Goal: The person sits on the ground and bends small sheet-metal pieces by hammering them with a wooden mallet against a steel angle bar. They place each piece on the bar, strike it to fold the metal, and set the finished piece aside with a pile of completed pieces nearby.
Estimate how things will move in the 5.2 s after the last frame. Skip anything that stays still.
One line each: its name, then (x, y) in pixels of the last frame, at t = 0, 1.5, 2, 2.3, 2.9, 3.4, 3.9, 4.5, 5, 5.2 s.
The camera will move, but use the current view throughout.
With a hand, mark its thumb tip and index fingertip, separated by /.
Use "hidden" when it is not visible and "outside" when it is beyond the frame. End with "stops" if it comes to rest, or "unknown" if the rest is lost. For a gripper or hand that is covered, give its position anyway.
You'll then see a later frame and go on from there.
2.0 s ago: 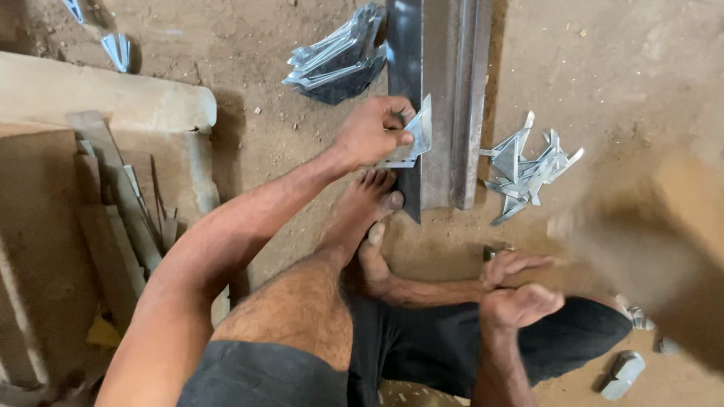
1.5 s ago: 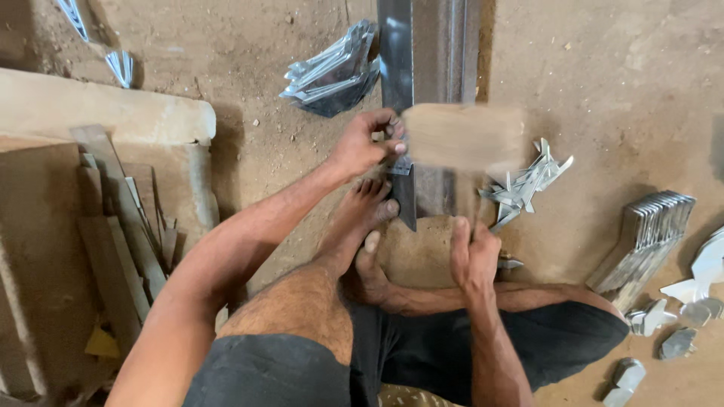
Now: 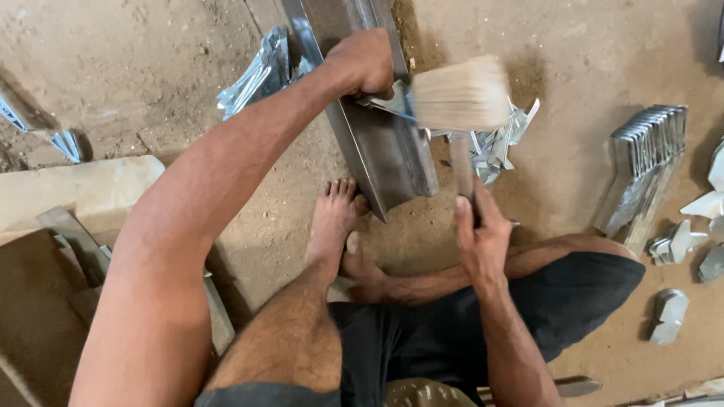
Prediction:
wooden mallet: (459, 99) (444, 124) (481, 121) (534, 123) (535, 168) (475, 109) (520, 84) (624, 150) (492, 69) (716, 107)
angular sheet-metal piece: (394, 103) (414, 149) (375, 99) (354, 112) (356, 114) (357, 114) stops
left hand: (387, 97)/(374, 81) (420, 171)/(418, 156) (364, 93)/(360, 93) (341, 106)/(342, 105) (342, 107)/(345, 109) (343, 107)/(342, 108) (345, 104)/(343, 108) (347, 103)/(348, 105) (348, 99)/(351, 101) (347, 101)/(331, 86)
right hand: (464, 206)/(476, 178) (410, 148)/(406, 140) (433, 165)/(444, 157) (486, 219)/(485, 222) (465, 227)/(474, 215) (476, 205)/(473, 213) (494, 196)/(478, 205) (499, 200)/(475, 211) (473, 173)/(463, 188) (613, 223)/(542, 214)

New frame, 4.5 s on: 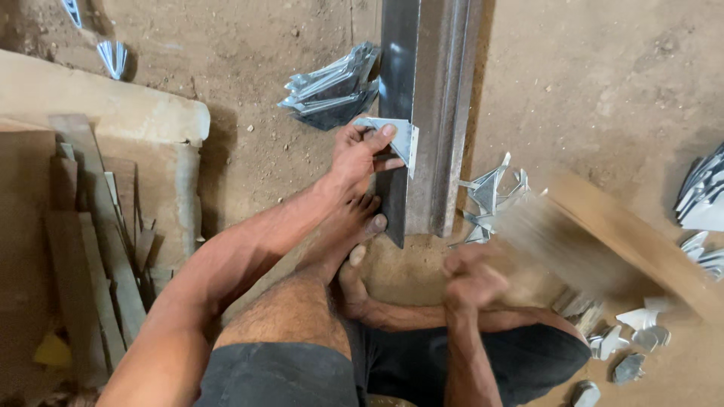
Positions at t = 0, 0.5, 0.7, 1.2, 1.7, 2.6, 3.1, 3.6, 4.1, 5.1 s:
wooden mallet: (605, 251) (518, 149) (682, 242) (599, 206) (517, 152) (529, 191) (532, 184) (556, 219) (456, 173) (496, 181)
angular sheet-metal piece: (397, 139) (398, 137) (401, 139) (400, 137) (398, 141) (443, 155) (443, 152) hidden hidden hidden
angular sheet-metal piece: hidden hidden hidden hidden hidden hidden hidden hidden (320, 96) (400, 162)
left hand: (391, 127)/(390, 130) (393, 125)/(394, 127) (395, 126)/(384, 108) (400, 138)/(384, 118) (403, 148)/(386, 122) (415, 180)/(417, 169) (411, 184)/(416, 172) (431, 172)/(447, 163) (330, 120)/(333, 104) (392, 168)/(399, 147)
right hand: (493, 258)/(466, 262) (474, 228)/(458, 238) (583, 307)/(526, 282) (493, 241)/(456, 247) (474, 231)/(456, 244) (475, 250)/(496, 233) (478, 248)/(501, 235) (478, 267)/(496, 250) (431, 247)/(452, 231) (453, 240)/(463, 239)

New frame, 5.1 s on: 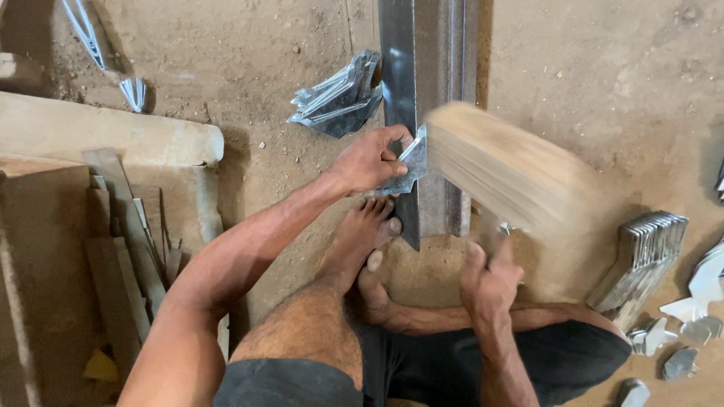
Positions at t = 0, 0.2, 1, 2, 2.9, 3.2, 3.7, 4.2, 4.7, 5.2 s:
wooden mallet: (511, 175) (539, 160) (654, 283) (664, 192) (539, 172) (548, 162) (549, 173) (494, 188) (497, 187) (548, 202)
angular sheet-metal piece: (411, 164) (410, 162) (409, 160) (409, 155) (463, 131) (449, 136) (446, 140) (459, 234) (413, 163) (406, 138)
left hand: (403, 170)/(409, 149) (404, 171)/(409, 151) (401, 170)/(404, 152) (410, 162)/(399, 153) (447, 128)/(450, 113) (438, 121)/(433, 109) (434, 122)/(429, 104) (427, 216)/(443, 203) (411, 167)/(411, 162) (396, 128)/(402, 133)
right hand: (470, 239)/(482, 237) (491, 240)/(493, 249) (506, 273)/(490, 270) (547, 255)/(505, 250) (503, 263)/(528, 244) (498, 250)/(519, 232) (489, 256)/(518, 238) (466, 266)/(495, 240) (470, 227)/(493, 210) (491, 266)/(490, 263)

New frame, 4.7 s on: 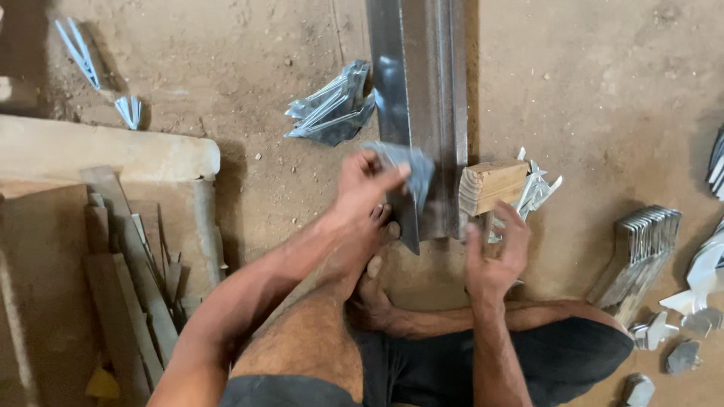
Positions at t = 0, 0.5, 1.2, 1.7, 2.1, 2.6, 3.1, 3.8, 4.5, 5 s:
wooden mallet: (492, 189) (544, 201) (506, 176) (566, 196) (525, 182) (540, 146) outside (595, 165) (585, 162) (499, 165)
angular sheet-metal piece: (408, 168) (401, 144) (402, 144) (400, 145) (400, 146) (398, 143) (406, 145) (402, 146) (454, 148) (445, 155)
left hand: (406, 173)/(406, 168) (390, 135)/(396, 140) (392, 137)/(397, 141) (391, 137)/(397, 141) (391, 138)/(397, 138) (393, 135)/(396, 137) (403, 149)/(384, 127) (406, 153)/(382, 125) (424, 181)/(437, 162) (416, 187)/(422, 173)
right hand: (468, 230)/(490, 212) (491, 268)/(489, 264) (479, 247)/(489, 257) (488, 244)/(477, 251) (478, 244)/(482, 261) (501, 228)/(482, 244) (613, 343)/(559, 297) (510, 225)/(476, 235) (516, 241)/(504, 242) (478, 246)/(492, 229)

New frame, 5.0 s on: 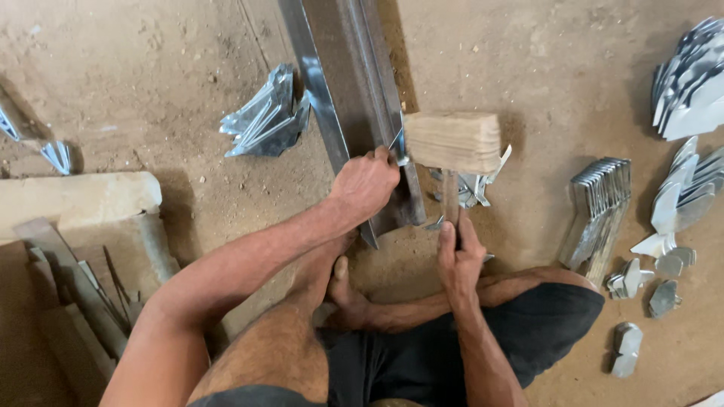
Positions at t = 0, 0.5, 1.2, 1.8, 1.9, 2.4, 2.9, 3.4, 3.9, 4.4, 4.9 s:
wooden mallet: (452, 145) (460, 148) (547, 174) (425, 165) (427, 166) (490, 152) (470, 131) (482, 131) (558, 195) (437, 139) (593, 140)
angular sheet-metal piece: hidden hidden hidden (273, 124) (271, 122) (365, 167) (361, 163) (363, 165) (362, 162) (358, 163) (358, 158)
left hand: (377, 181)/(380, 166) (378, 181)/(380, 169) (398, 179)/(411, 162) (290, 136)/(286, 124) (288, 138)/(283, 125) (360, 173)/(356, 150) (359, 169)/(360, 150) (357, 168)/(358, 144) (356, 166)/(357, 145) (355, 165)/(352, 146) (355, 163)/(342, 150)
right hand: (447, 228)/(459, 208) (458, 220)/(474, 200) (487, 252)/(490, 228) (428, 239)/(437, 221) (427, 239)/(436, 219) (454, 234)/(453, 229) (464, 229)/(460, 240) (460, 217)/(463, 222) (462, 236)/(456, 239) (454, 227)/(453, 240) (511, 228)/(482, 235)

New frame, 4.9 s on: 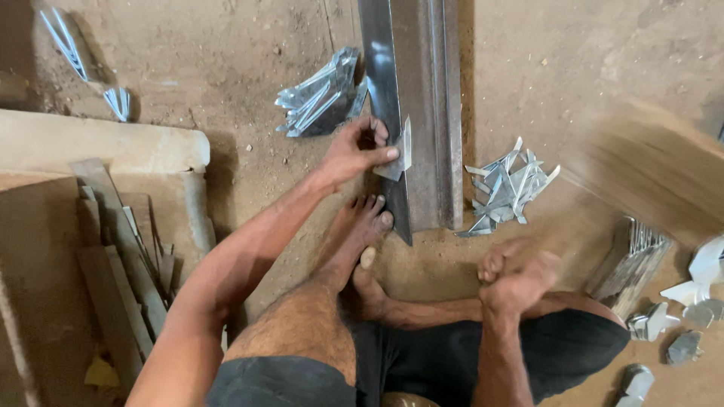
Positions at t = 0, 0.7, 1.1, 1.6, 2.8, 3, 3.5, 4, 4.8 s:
wooden mallet: (650, 175) (542, 146) (559, 149) (566, 158) (487, 183) (487, 183) (495, 187) (481, 159) (644, 204)
angular sheet-metal piece: (398, 153) (400, 155) (444, 126) (439, 128) (448, 224) (430, 225) (399, 137) stops
left hand: (395, 157)/(384, 142) (402, 176)/(389, 166) (433, 107)/(436, 87) (427, 106)/(425, 91) (423, 240)/(436, 226) (415, 240)/(412, 220) (386, 132)/(381, 131) stops
right hand: (541, 249)/(510, 250) (491, 229)/(473, 241) (517, 248)/(520, 234) (499, 238)/(506, 219) (464, 259)/(479, 233) (436, 246)/(428, 243) (477, 242)/(493, 242) (472, 247)/(481, 251) (524, 278)/(515, 281)

